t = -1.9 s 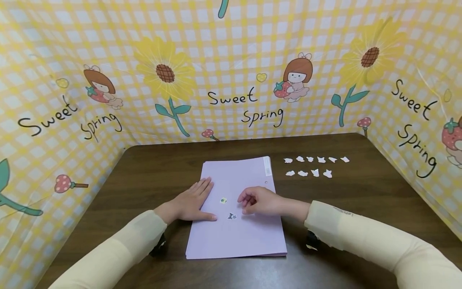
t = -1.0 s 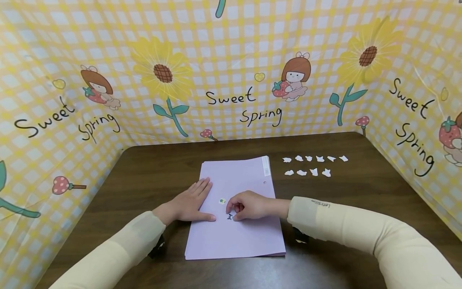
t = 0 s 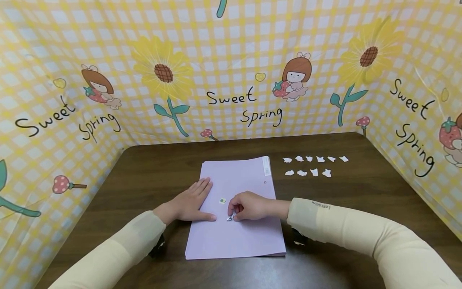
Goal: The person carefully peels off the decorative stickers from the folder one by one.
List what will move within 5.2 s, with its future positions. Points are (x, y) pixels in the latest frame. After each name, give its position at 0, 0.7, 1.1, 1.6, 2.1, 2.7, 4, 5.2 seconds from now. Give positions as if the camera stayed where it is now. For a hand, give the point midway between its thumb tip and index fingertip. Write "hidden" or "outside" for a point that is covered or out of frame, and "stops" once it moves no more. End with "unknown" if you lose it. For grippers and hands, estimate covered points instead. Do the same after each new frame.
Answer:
black and white cartoon sticker: (231, 218) (210, 253) (210, 253) (210, 253) (211, 252) (211, 251) (243, 198) (317, 164)
right hand: (225, 216) (225, 218) (220, 226) (205, 249) (205, 253) (204, 251) (238, 198) (310, 161)

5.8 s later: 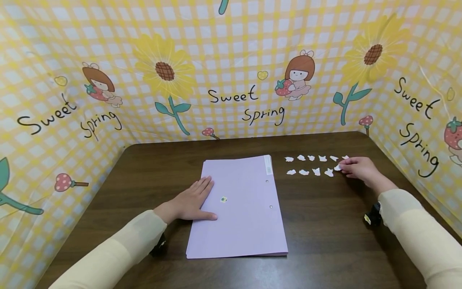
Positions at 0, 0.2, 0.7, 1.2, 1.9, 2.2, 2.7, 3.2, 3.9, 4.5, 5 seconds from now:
right hand: (328, 165) (330, 167) (330, 168) (330, 169) (305, 159) (282, 161) (244, 169) (219, 187) (215, 199) stops

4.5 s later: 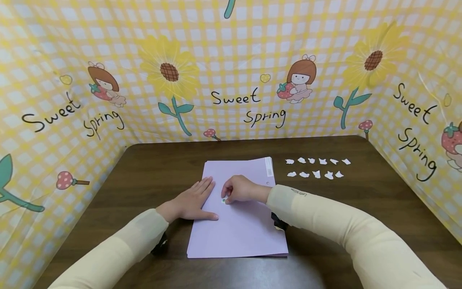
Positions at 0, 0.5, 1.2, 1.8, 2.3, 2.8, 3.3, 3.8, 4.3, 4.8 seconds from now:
green and white sticker: (224, 201) (224, 200) (224, 200) (225, 200) (224, 198) (233, 189) (255, 174) (274, 171) (303, 164) (332, 163)
right hand: (218, 200) (219, 199) (219, 200) (219, 200) (218, 198) (227, 189) (247, 176) (268, 172) (295, 166) (322, 164)

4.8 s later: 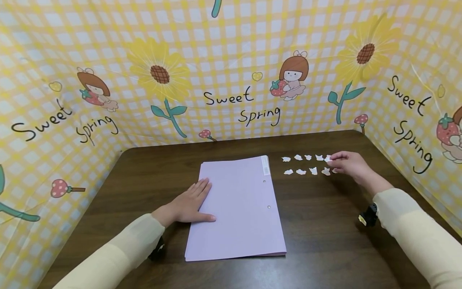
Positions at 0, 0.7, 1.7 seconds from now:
green and white sticker: (328, 160) (345, 167) (346, 169)
right hand: (318, 161) (336, 167) (337, 171)

